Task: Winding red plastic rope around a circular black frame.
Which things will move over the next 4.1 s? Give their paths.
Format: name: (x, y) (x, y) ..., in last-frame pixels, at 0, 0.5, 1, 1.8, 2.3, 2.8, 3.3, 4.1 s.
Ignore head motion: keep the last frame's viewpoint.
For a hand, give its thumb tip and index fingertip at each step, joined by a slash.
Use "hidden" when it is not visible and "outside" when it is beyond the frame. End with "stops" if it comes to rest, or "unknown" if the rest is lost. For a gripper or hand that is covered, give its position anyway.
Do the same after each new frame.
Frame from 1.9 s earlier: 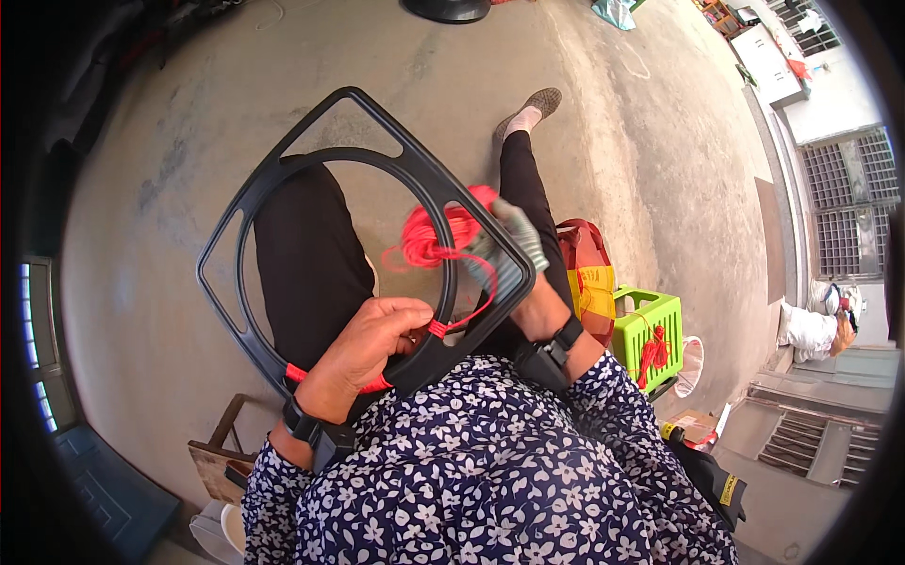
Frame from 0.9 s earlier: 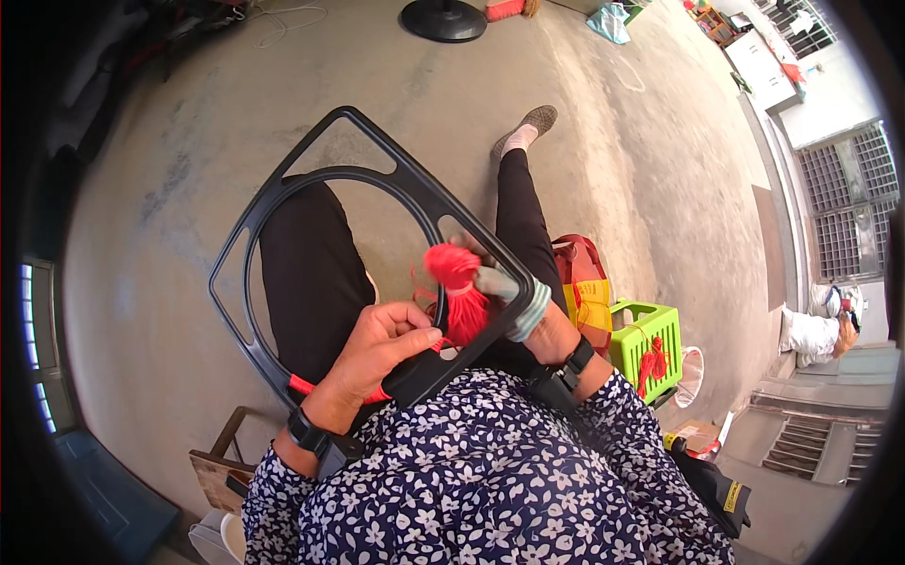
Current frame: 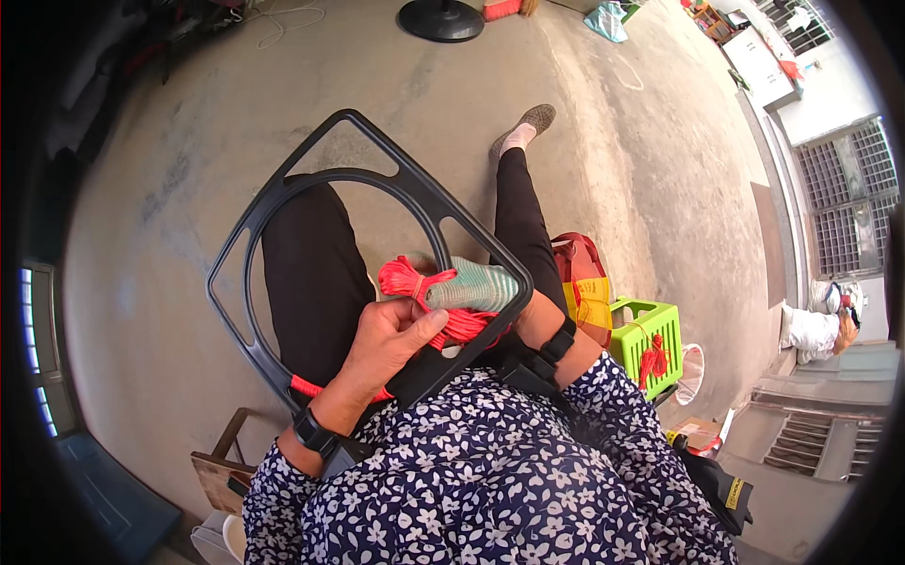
large red rope bundle: (436, 299) (469, 237) (537, 342) (464, 303) (435, 294) (440, 290) (622, 309) (451, 288)
left hand: (440, 315)/(437, 333) (417, 310)/(434, 330) (431, 319)/(432, 330) (432, 323)/(429, 333) (439, 319)/(436, 324) (406, 297)/(426, 321) (414, 307)/(428, 320) (437, 319)/(438, 324)
right hand: (432, 287)/(406, 277) (507, 208)/(486, 210) (558, 301)/(524, 320) (467, 292)/(445, 246) (424, 297)/(395, 280) (442, 246)/(414, 255) (631, 268)/(611, 274) (464, 268)/(441, 247)

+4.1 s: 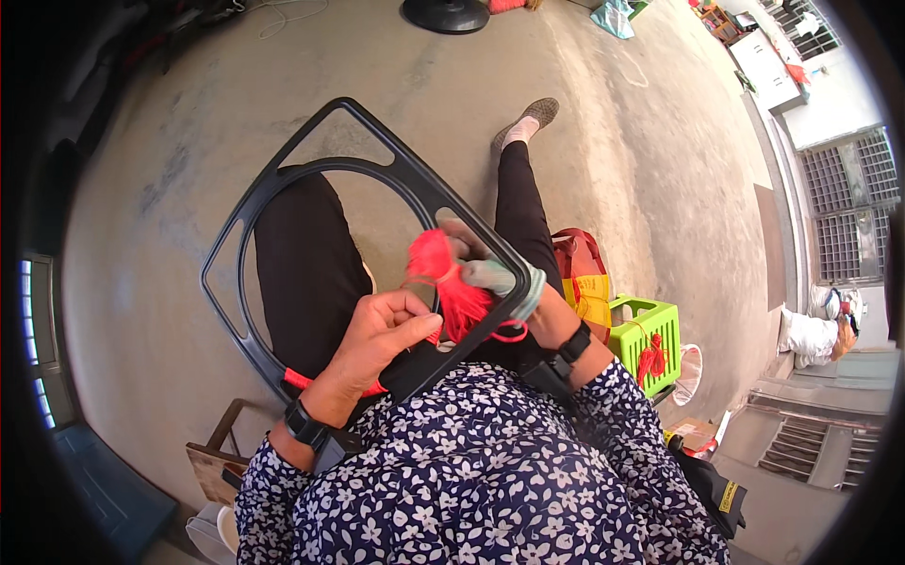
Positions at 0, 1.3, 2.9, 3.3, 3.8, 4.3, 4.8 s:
large red rope bundle: (448, 282) (618, 315) (438, 297) (462, 226) (602, 296) (493, 321) (440, 299)
left hand: (434, 314)/(435, 318) (419, 302)/(431, 316) (425, 299)/(438, 312) (408, 298)/(429, 313) (425, 307)/(434, 314) (424, 308)/(424, 313) (414, 284)/(434, 308)
right hand: (462, 262)/(440, 241) (633, 272)/(611, 286) (441, 252)/(409, 265) (504, 196)/(481, 197) (626, 256)/(591, 268) (492, 308)/(480, 292) (453, 252)/(422, 294)

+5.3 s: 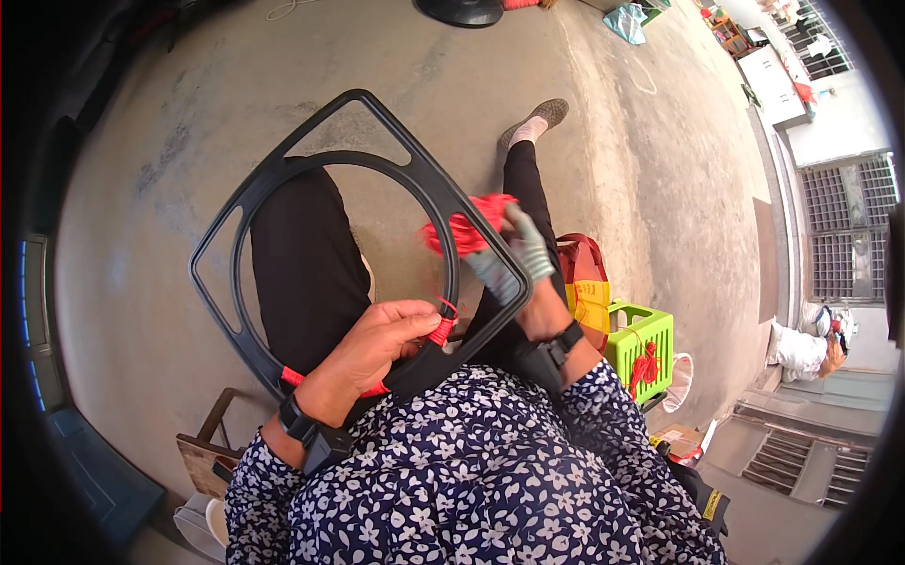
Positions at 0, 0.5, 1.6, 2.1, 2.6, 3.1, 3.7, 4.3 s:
black plastic frame with circular ring: (353, 258) (352, 257) (343, 248) (349, 243) (347, 243) (338, 241) (336, 262) (326, 235)
large red rope bundle: (470, 226) (587, 339) (485, 314) (486, 328) (488, 323) (590, 320) (543, 326) (429, 287)
left hand: (433, 315)/(449, 322) (433, 301)/(441, 322) (423, 267)/(425, 276) (427, 278)/(427, 287) (423, 277)/(426, 286) (431, 297)/(427, 287) (397, 279)/(403, 287) (320, 255)/(342, 261)
right hand: (516, 199)/(489, 203) (596, 297)/(572, 313) (455, 320)/(457, 269) (453, 324)/(451, 282) (458, 313)/(454, 272) (595, 289)/(568, 274) (555, 311)/(532, 293) (575, 323)/(575, 316)

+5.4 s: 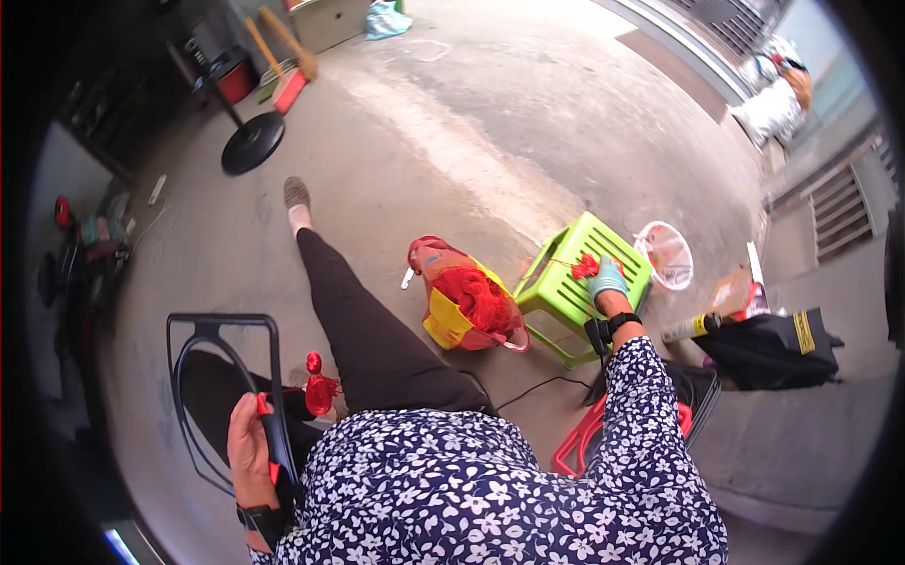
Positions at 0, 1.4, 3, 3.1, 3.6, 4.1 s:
black plastic frame with circular ring: (229, 412) (229, 400) (236, 393) (237, 393) (229, 406) (219, 438)
bunch of small red rope bundles: (590, 268) (609, 317) (653, 354) (621, 339) (603, 294) (601, 278)
left hand: (250, 399)/(252, 397) (259, 387)/(262, 384) (267, 378)/(270, 379) (266, 378)/(269, 379) (250, 393)/(253, 391) (232, 421)/(235, 417)
right hand: (593, 276)/(601, 261) (606, 311)/(610, 313) (655, 351)/(658, 352) (625, 328)/(628, 325) (608, 286)/(610, 281) (608, 281)/(611, 278)

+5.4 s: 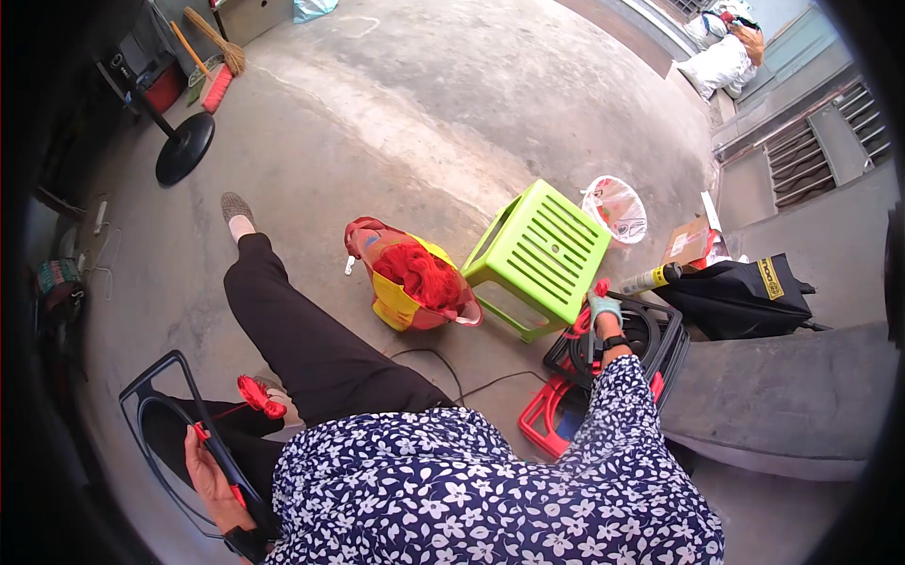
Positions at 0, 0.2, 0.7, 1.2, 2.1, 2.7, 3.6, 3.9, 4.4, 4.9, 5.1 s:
black plastic frame with circular ring: (187, 452) (186, 452) (197, 461) (196, 474) (210, 494) (212, 488) (204, 483) (208, 495) (211, 502) (210, 488) (214, 486)
bunch of small red rope bundles: (594, 301) (588, 302) (596, 211) (568, 168) (241, 208) (244, 304) (259, 313) (263, 344) (265, 359) (267, 382) (265, 376)
green plastic stool: (537, 257) (535, 253) (519, 230) (479, 199) (182, 271) (177, 290) (182, 334) stops
left hand: (188, 428)/(194, 426) (188, 430)/(194, 426) (208, 441)/(208, 437) (200, 461)/(203, 455) (215, 482)/(221, 481) (230, 487)/(237, 484) (228, 462)/(233, 465) (225, 472)/(229, 475) (217, 482)/(221, 483) (223, 467)/(229, 469) (231, 466)/(238, 470)
right hand: (590, 286)/(590, 296) (586, 283)/(573, 287) (572, 208)/(564, 207) (546, 173)/(552, 169) (212, 211)/(215, 224) (223, 284)/(226, 289) (239, 320)/(245, 314) (249, 352)/(247, 344) (253, 376)/(251, 366) (254, 402)/(254, 395) (249, 388)/(248, 382)

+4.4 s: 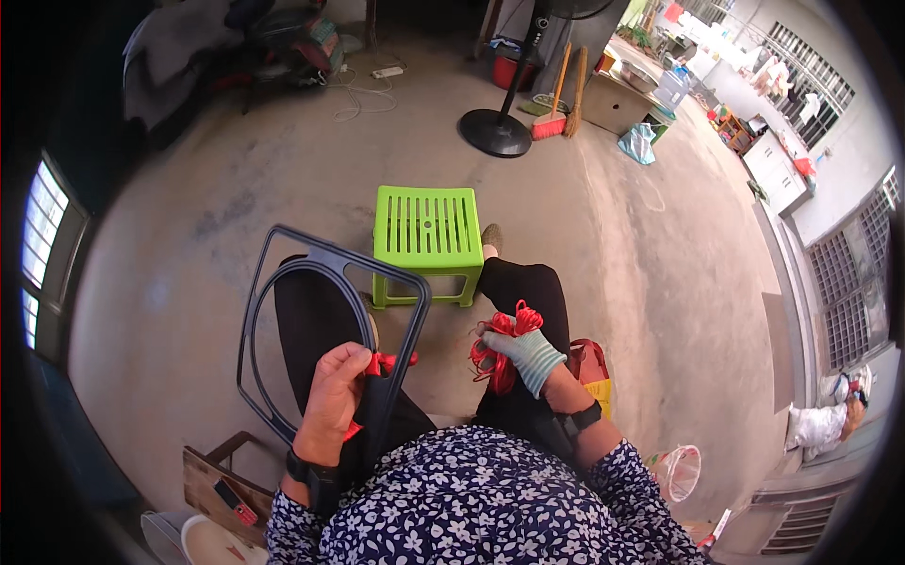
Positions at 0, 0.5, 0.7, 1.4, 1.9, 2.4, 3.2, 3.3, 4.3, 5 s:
black plastic frame with circular ring: (325, 346) (348, 342) (356, 347) (387, 340) (423, 346) (403, 354) (392, 339) (392, 339) (396, 352) (396, 352)
bunch of small red rope bundles: (505, 342) (507, 360) (516, 357) (627, 364) (659, 341) (539, 284) (467, 316) (461, 323) (310, 336) (198, 498)
left hand: (364, 350)/(369, 356) (392, 352)/(395, 359) (402, 361)/(403, 370) (431, 382)/(428, 387) (454, 361)/(456, 369) (449, 377)/(453, 384) (455, 354)/(435, 328) (448, 348)/(420, 311) (310, 319)/(318, 322) (212, 509)/(206, 512)
right hand: (483, 338)/(482, 330) (483, 357)/(477, 351) (498, 350)/(493, 342) (631, 344)/(625, 339) (646, 323)/(647, 310) (529, 279)/(543, 276) (457, 323)/(460, 301) (451, 331)/(454, 309) (465, 411)/(431, 396) (465, 413)/(435, 396)

